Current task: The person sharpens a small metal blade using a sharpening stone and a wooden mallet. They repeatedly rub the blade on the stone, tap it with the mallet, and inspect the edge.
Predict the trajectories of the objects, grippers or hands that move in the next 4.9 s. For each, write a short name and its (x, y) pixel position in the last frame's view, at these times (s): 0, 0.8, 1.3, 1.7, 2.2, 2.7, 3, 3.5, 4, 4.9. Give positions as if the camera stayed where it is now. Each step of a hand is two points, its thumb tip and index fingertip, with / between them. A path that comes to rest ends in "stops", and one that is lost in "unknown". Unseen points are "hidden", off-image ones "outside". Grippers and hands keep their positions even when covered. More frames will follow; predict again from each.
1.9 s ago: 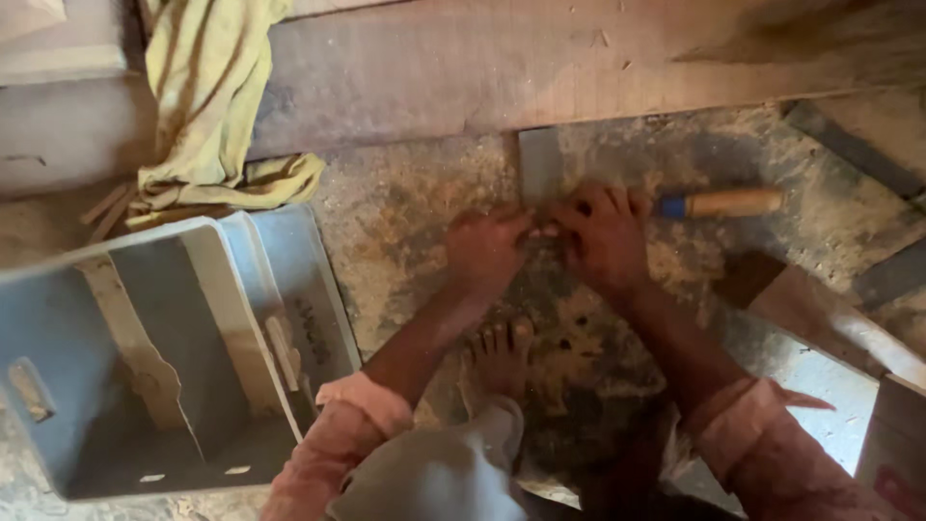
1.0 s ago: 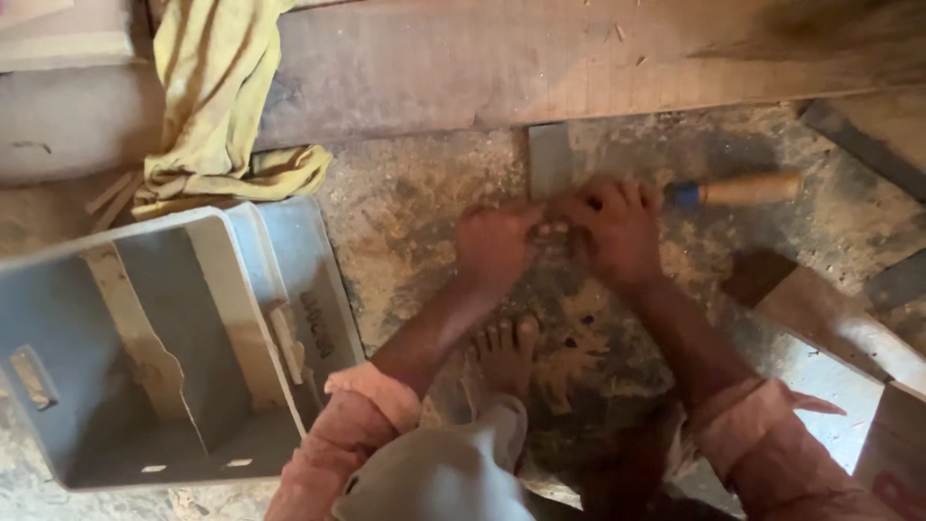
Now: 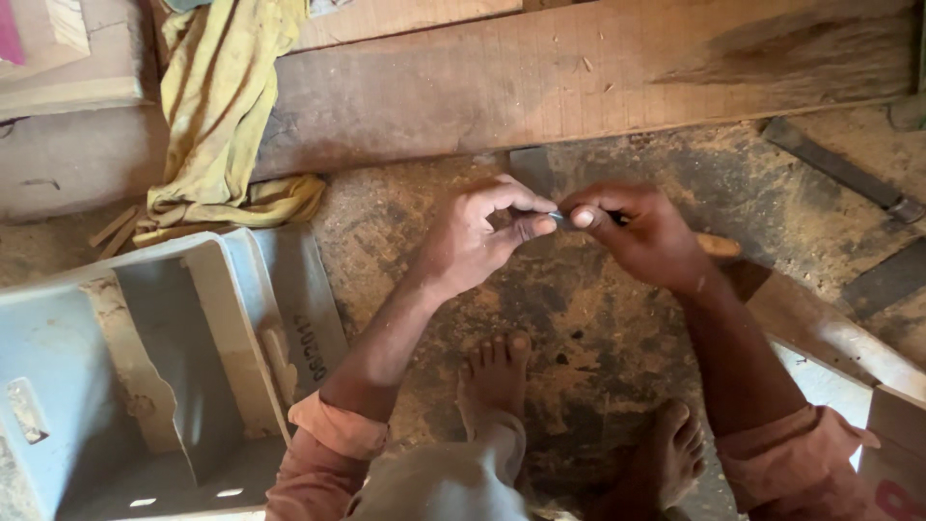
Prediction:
narrow chisel with blue band and wooden handle: (645, 233) (645, 236) (648, 234) (728, 171) (736, 224) (740, 138) stops
wide flat chisel with wooden handle: hidden hidden hidden hidden hidden outside (600, 201) (657, 176) (585, 214) (591, 212)
left hand: (550, 230)/(550, 212) (543, 212)/(538, 193) (545, 196)/(531, 188) (475, 205)/(452, 216) outside outside (638, 222)/(651, 193) (510, 217)/(497, 100) (422, 243)/(427, 234) (446, 209)/(429, 210)
right hand: (573, 218)/(563, 216) (565, 203)/(555, 190) (557, 213)/(560, 185) (692, 98)/(733, 65) (687, 140)/(722, 123) (640, 225)/(645, 182) (666, 260)/(656, 199) (654, 258)/(660, 211) (622, 259)/(591, 199) (644, 248)/(623, 191)

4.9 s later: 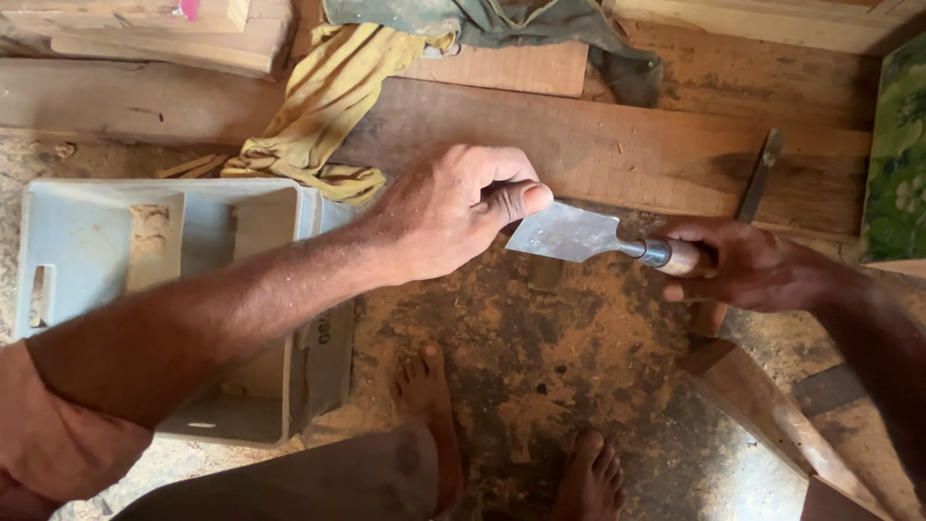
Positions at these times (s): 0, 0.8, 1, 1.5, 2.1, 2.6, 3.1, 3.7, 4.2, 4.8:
wide flat chisel with wooden handle: (629, 247) (647, 242) (649, 243) (616, 235) (656, 267) (713, 262) (622, 285) (627, 278) (616, 274) (608, 280)
left hand: (550, 202)/(524, 207) (533, 216)/(554, 191) (531, 214)/(552, 192) (523, 180)/(520, 162) (570, 202)/(559, 191) (546, 310)/(578, 288) (521, 286)/(508, 241) (550, 294)/(560, 229) (544, 321)/(565, 236) (528, 289)/(531, 261)
right hand: (657, 295)/(645, 252) (670, 297)/(664, 250) (672, 297)/(664, 251) (648, 303)/(640, 258) (655, 302)/(648, 297) (737, 259)/(698, 255) (580, 296)/(600, 253) (585, 295)/(596, 253) (571, 296)/(573, 257) (550, 288)/(551, 259)

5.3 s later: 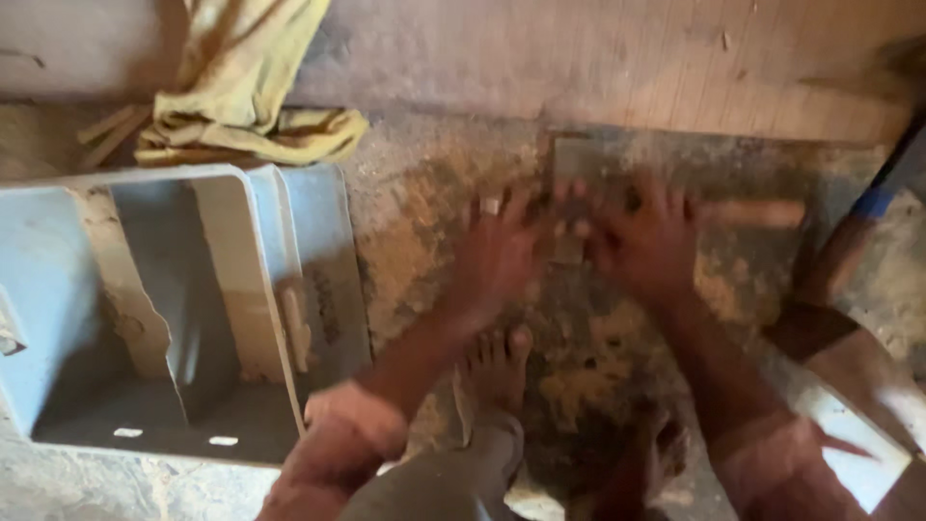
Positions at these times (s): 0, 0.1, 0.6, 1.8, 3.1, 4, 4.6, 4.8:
wide flat chisel with wooden handle: (673, 211) (680, 176) (670, 209) (673, 198) (664, 231) (666, 248) (689, 175) (670, 256)
left hand: (551, 231)/(570, 185) (545, 227)/(569, 179) (535, 228)/(561, 185) (537, 232)/(558, 177) (536, 252)/(548, 210) (537, 258)/(553, 219) (541, 227)/(563, 185) (539, 256)/(568, 215)
right hand: (585, 226)/(578, 186) (587, 215)/(583, 176) (583, 217)/(582, 185) (582, 214)/(584, 182) (584, 234)/(581, 194) (585, 244)/(577, 211) (590, 213)/(588, 171) (579, 245)/(577, 203)

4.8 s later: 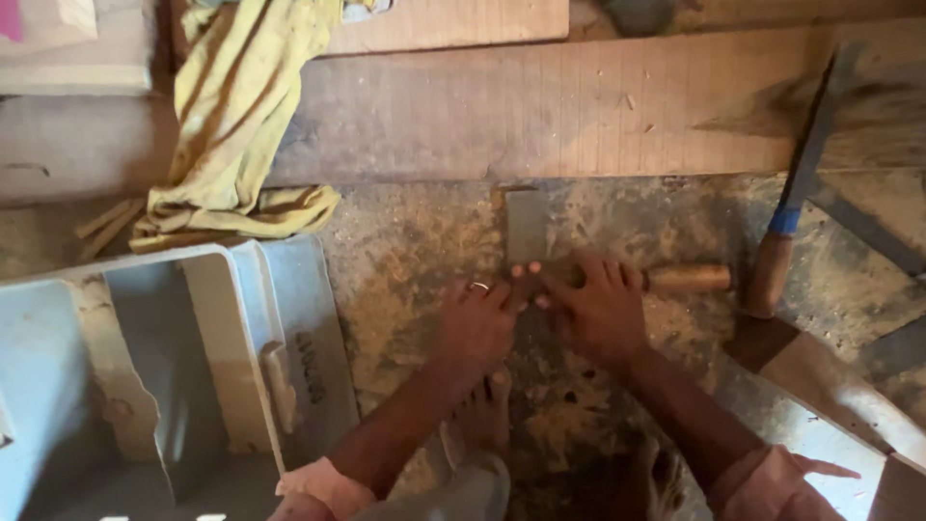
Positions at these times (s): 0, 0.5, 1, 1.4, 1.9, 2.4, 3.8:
wide flat chisel with wooden handle: (619, 278) (622, 250) (632, 242) (628, 327) (625, 313) (616, 276) (627, 256)
left hand: (506, 294)/(526, 253) (508, 278)/(524, 238) (480, 246)/(498, 199) (544, 270)/(540, 222) (530, 298)/(540, 297) (488, 247)/(506, 242) (590, 330)/(586, 238)
right hand: (538, 278)/(530, 242) (539, 271)/(529, 234) (583, 251)/(589, 207) (585, 256)/(580, 268) (578, 288)/(589, 319) (665, 317)/(662, 285) (699, 287)/(664, 240)

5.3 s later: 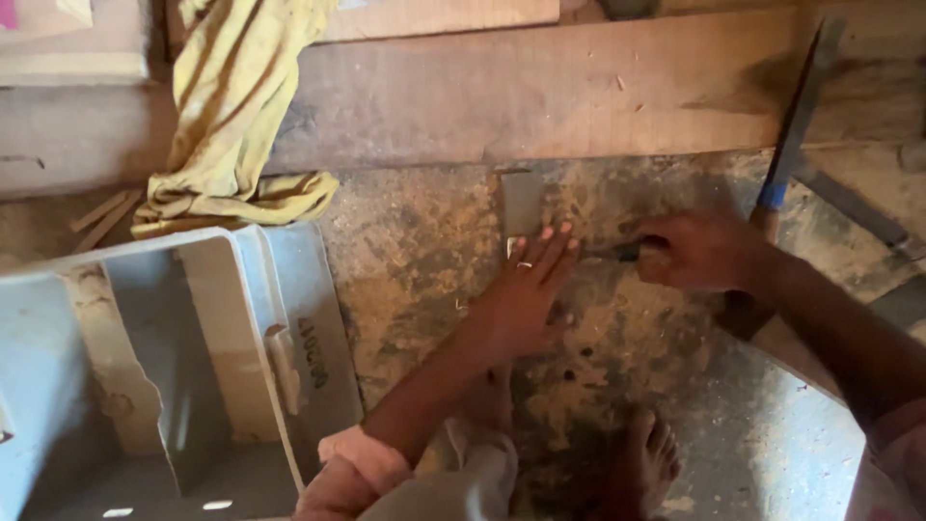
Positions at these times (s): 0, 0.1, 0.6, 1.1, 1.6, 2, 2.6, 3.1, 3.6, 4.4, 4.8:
wide flat chisel with wooden handle: (618, 252) (622, 259) (619, 226) (618, 228) (616, 242) (621, 235) (627, 192) (620, 189) (631, 178) (632, 200) (638, 221)
left hand: (564, 320)/(572, 240) (555, 300)/(552, 228) (505, 259)/(501, 223) (523, 265)/(525, 223) (500, 273)/(523, 226) (515, 250)/(529, 245) (519, 221)/(524, 206) (516, 220)/(515, 224) (512, 215)/(521, 209) (510, 231)/(518, 211) (518, 254)/(538, 236)
right hand: (640, 277)/(626, 232) (652, 278)/(639, 247) (638, 242)/(619, 221) (552, 247)/(542, 216) (539, 252)/(532, 222) (542, 240)/(530, 209) (545, 225)/(542, 192) (546, 222)/(537, 190) (546, 210)/(540, 179) (546, 228)/(540, 191) (550, 245)/(540, 206)

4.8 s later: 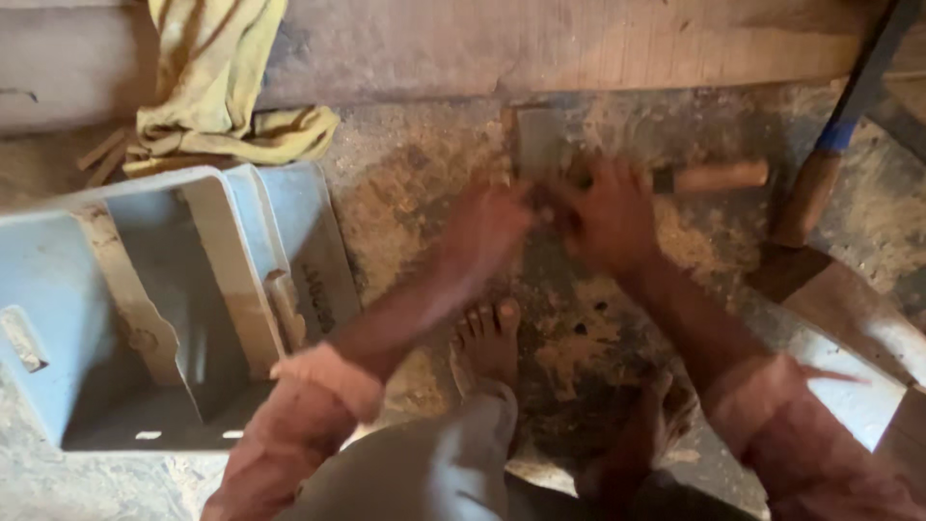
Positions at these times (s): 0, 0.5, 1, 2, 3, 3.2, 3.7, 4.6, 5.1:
wide flat chisel with wooden handle: (645, 184) (635, 177) (632, 150) (624, 166) (632, 239) (631, 238) (619, 235) (601, 208) (605, 208)
left hand: (514, 221)/(537, 202) (510, 215)/(515, 208) (508, 196)/(520, 184) (497, 173)/(516, 157) (531, 245)/(533, 236) (522, 234)/(527, 235) (539, 214)/(520, 212) (532, 181)/(520, 167) (527, 183)/(510, 172)
right hand: (550, 210)/(539, 169) (551, 205)/(537, 168) (545, 189)/(538, 154) (541, 172)/(542, 137) (581, 190)/(550, 220) (583, 191)/(554, 229) (568, 202)/(546, 232) (582, 161)/(550, 182) (590, 159)/(559, 192)

